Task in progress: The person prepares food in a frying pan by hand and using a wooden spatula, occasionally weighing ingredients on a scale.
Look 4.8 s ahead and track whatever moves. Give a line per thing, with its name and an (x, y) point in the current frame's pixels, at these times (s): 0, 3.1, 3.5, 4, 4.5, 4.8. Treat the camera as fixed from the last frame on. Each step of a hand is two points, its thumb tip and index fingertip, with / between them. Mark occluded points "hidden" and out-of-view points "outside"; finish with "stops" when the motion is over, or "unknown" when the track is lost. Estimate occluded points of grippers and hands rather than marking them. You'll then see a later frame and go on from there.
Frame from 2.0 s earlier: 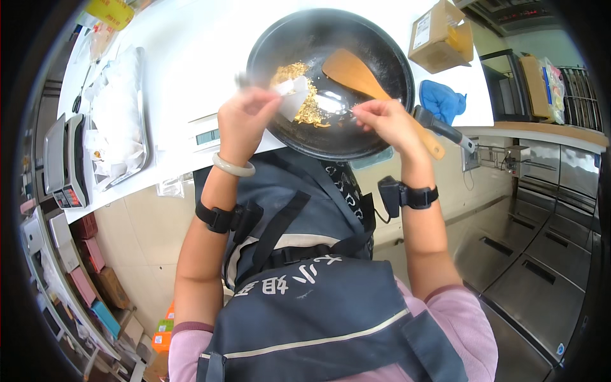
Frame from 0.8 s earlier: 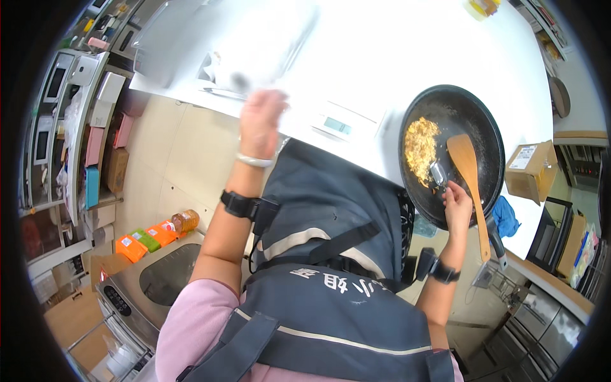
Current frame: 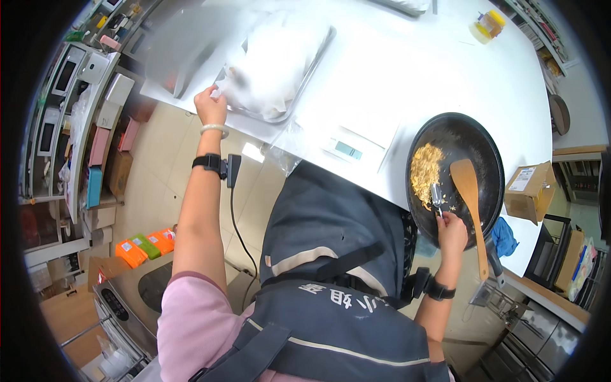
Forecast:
white filter pouch: hidden hidden hidden hidden (325, 103) (337, 136)

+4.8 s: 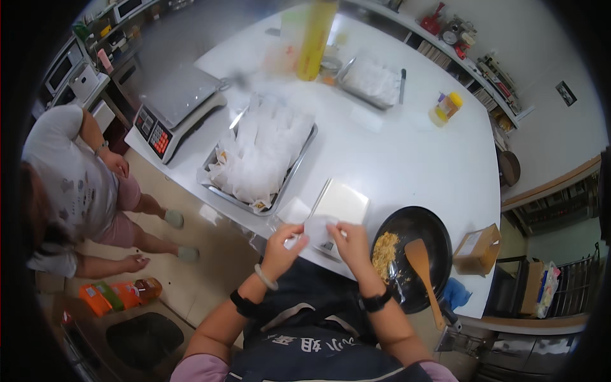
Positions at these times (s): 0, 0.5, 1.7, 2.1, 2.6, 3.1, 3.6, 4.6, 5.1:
white filter pouch: (318, 230) (351, 267) (356, 262) (351, 256) (358, 267) (356, 271) (354, 270) (356, 281) (354, 270)
left hand: (304, 236)/(302, 228) (351, 263)/(344, 266) (354, 268)/(354, 267) (347, 253)/(342, 253) (364, 270)/(373, 263) (353, 248)/(344, 260) (354, 254)/(356, 238) (356, 289)/(369, 280) (350, 263)/(356, 259)
right hand: (330, 223)/(336, 230) (357, 272)/(364, 259) (360, 265)/(361, 260) (363, 260)/(359, 258) (355, 264)/(354, 252) (362, 272)/(355, 272) (361, 274)/(355, 272) (356, 285)/(349, 280) (384, 270)/(386, 265)

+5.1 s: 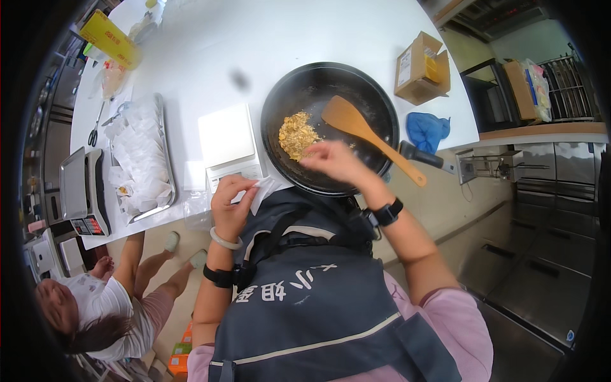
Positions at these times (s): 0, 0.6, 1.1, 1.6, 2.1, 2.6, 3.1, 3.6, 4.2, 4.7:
small metal scoop: (333, 152) (339, 152) (310, 140) (323, 137) (319, 143) (311, 123) (309, 121) (308, 136) (319, 136) (334, 140)
white filter pouch: (262, 190) (253, 197) (256, 195) (291, 148) (268, 158) (272, 162) (271, 160) (269, 160) (288, 146) (310, 148)
left hand: (254, 186)/(254, 180) (250, 190)/(247, 187) (250, 191)/(246, 187) (283, 147)/(281, 143) (259, 159)/(255, 159) (263, 164)/(258, 164) (262, 162)/(258, 162) (260, 163)/(255, 162) (276, 145)/(273, 143) (300, 146)/(298, 144)
right hand: (305, 161)/(309, 152) (356, 154)/(355, 152) (317, 145)/(317, 143) (343, 142)/(340, 139) (333, 148)/(332, 145) (324, 129)/(325, 128) (325, 129)/(324, 126) (322, 138)/(321, 137) (337, 142)/(336, 141) (358, 142)/(355, 142)

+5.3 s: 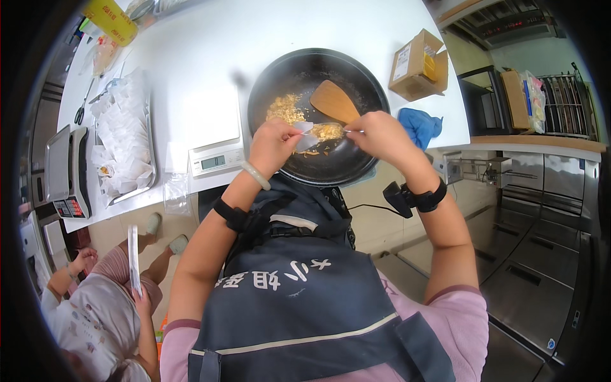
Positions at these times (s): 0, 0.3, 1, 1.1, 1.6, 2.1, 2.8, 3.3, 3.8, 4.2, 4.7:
small metal scoop: (327, 131) (328, 131) (345, 149) (345, 153) (321, 144) (330, 149) (325, 148) (313, 142) (317, 143) (311, 144) (324, 137)
white filter pouch: (305, 137) (309, 138) (216, 106) (205, 114) (204, 125) (204, 126) (214, 124) (222, 122) (249, 125) (251, 128) (264, 129)
left hand: (298, 134)/(296, 130) (303, 136)/(301, 132) (207, 110)/(203, 106) (197, 113)/(193, 110) (184, 119)/(181, 114) (198, 120)/(195, 113) (211, 114)/(210, 114) (212, 117)/(210, 117) (234, 124)/(233, 122) (236, 128)/(235, 126) (254, 129)/(253, 125)
right hand: (350, 134)/(350, 130) (349, 136)/(350, 137) (363, 151)/(363, 152) (362, 153)/(362, 154) (337, 149)/(337, 149) (346, 154)/(347, 155) (341, 153)/(342, 154) (326, 147)/(327, 146) (332, 147)/(333, 145) (327, 148)/(326, 147) (341, 145)/(341, 143)

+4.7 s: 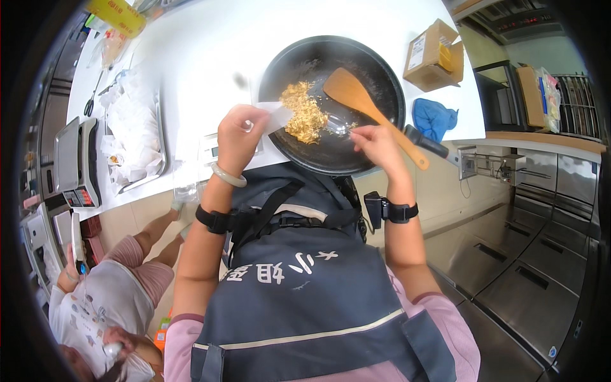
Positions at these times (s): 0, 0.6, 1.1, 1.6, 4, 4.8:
small metal scoop: (337, 126) (334, 115) (339, 114) (343, 107) (329, 126) (329, 126)
white filter pouch: (275, 117) (309, 124) (315, 117) (326, 115) hidden hidden
left hand: (265, 116)/(264, 113) (302, 116)/(300, 114) (307, 113)/(304, 111) (317, 111)/(315, 110) (214, 162)/(203, 148) (213, 163)/(190, 152)
right hand: (354, 135)/(354, 132) (357, 126)/(357, 121) (362, 124)/(364, 120) (368, 119)/(367, 112) (203, 132)/(203, 122) (197, 131)/(201, 130)

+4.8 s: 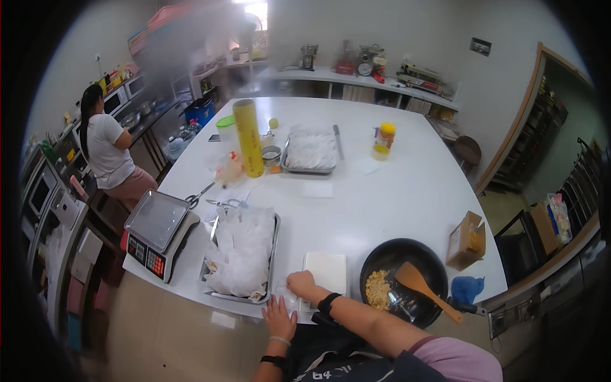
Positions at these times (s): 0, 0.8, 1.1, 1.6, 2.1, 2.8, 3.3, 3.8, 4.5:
white filter pouch: hidden (308, 280) (328, 297) (340, 297) (343, 313) (346, 311) (342, 311) (341, 311) (346, 313)
left hand: (295, 312)/(280, 296) (292, 294)/(288, 287) (314, 301)/(317, 304) (332, 302)/(329, 308) (341, 317)/(341, 316) (347, 316)/(346, 305) (341, 313)/(341, 299) (341, 314)/(338, 296) (335, 304)/(335, 301)
right hand: (289, 283)/(291, 284) (321, 270)/(323, 274) (341, 291)/(342, 294) (354, 296)/(360, 290) (346, 313)/(349, 312) (344, 310)/(345, 320) (343, 316)/(340, 311) (345, 315)/(340, 309) (355, 313)/(350, 309)

